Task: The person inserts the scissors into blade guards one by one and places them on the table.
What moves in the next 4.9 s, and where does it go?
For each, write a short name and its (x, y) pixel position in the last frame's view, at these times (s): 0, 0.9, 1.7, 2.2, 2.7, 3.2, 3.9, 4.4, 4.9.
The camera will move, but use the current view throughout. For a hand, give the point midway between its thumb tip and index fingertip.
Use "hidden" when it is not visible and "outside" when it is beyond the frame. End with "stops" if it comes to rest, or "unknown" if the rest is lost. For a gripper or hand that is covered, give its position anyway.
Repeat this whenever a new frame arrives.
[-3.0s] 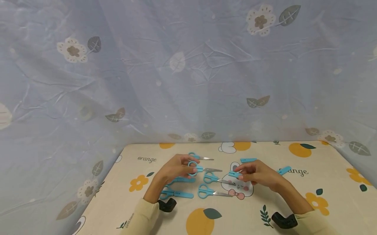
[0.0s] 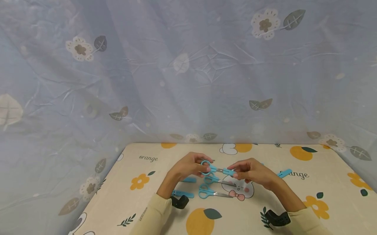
blue-handled scissors: (215, 169) (217, 171) (218, 174) (219, 174) (220, 174) (221, 175) (221, 176) (221, 170) (221, 168)
left hand: (211, 166) (213, 168) (215, 171) (216, 172) (217, 173) (219, 174) (219, 174) (218, 166) (214, 162)

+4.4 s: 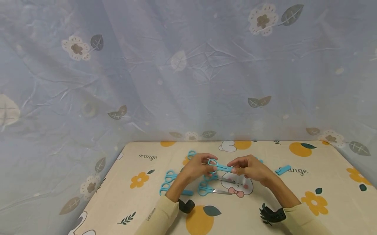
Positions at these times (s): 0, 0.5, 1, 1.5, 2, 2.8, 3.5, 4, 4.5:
blue-handled scissors: (220, 167) (220, 165) (220, 165) (218, 166) (216, 165) (203, 165) (186, 165) (181, 165) (180, 165)
blue blade guard: (227, 169) (227, 167) (228, 167) (227, 168) (225, 168) (213, 167) (195, 166) (191, 167) (189, 168)
left hand: (217, 163) (213, 160) (211, 161) (209, 160) (207, 160) (193, 158) (176, 159) (172, 159) (171, 160)
right hand: (229, 168) (229, 166) (230, 166) (230, 167) (229, 168) (232, 169) (243, 170) (251, 172) (259, 167)

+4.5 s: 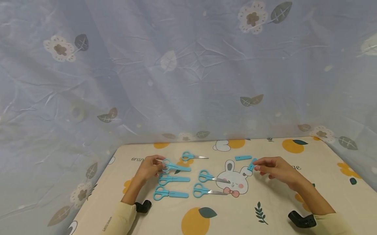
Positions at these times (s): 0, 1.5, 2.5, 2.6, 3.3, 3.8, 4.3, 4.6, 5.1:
left hand: (165, 162) (165, 160) (181, 166) (183, 167) (192, 172) (197, 177) (200, 182) (202, 187) (201, 191)
right hand: (253, 166) (273, 162) (273, 164) (273, 164) (272, 165) (273, 166) (273, 168) stops

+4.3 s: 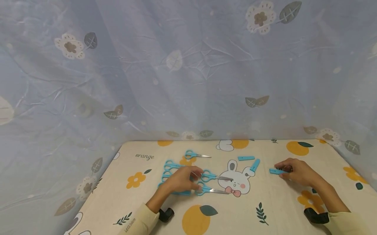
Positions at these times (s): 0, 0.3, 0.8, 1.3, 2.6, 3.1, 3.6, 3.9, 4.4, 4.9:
blue-handled scissors: (210, 190) (210, 190) (210, 191) (209, 187) (204, 172) (206, 169) (209, 168) (210, 168) (211, 166) (212, 165)
blue blade guard: (278, 172) (278, 172) (277, 172) (276, 172) (259, 170) (252, 168) (245, 168) (241, 168) (237, 168) (236, 168)
left hand: (202, 181) (203, 186) (203, 189) (201, 187) (199, 170) (201, 167) (204, 166) (205, 165) stops
right hand: (276, 170) (277, 171) (276, 172) (274, 174) (259, 170) (250, 168) (242, 168) (240, 168) (237, 167) (236, 167)

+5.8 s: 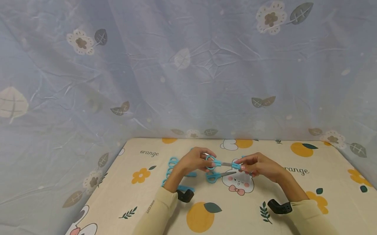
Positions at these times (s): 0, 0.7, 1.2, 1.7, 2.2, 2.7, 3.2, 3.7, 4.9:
left hand: (215, 161) (217, 161) (218, 161) (218, 162) (218, 162) (219, 162) (219, 163) (221, 164) (222, 166)

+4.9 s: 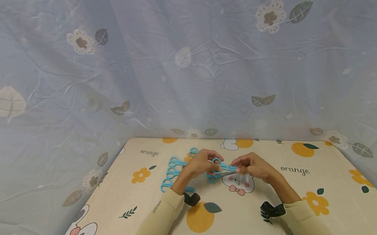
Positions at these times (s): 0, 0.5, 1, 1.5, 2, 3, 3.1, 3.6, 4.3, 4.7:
blue-handled scissors: (226, 168) (226, 168) (226, 168) (226, 170) (226, 170) (225, 182) (225, 183) (223, 188) (222, 193) (222, 193)
blue blade guard: (234, 169) (233, 170) (232, 170) (232, 172) (232, 172) (235, 183) (235, 185) (234, 190) (233, 194) (233, 195)
left hand: (222, 165) (222, 166) (222, 167) (222, 168) (222, 169) (219, 179) (219, 180) (216, 185) (215, 190) (213, 188)
right hand: (233, 168) (233, 169) (231, 170) (231, 171) (232, 171) (236, 182) (237, 183) (237, 189) (238, 192) (238, 193)

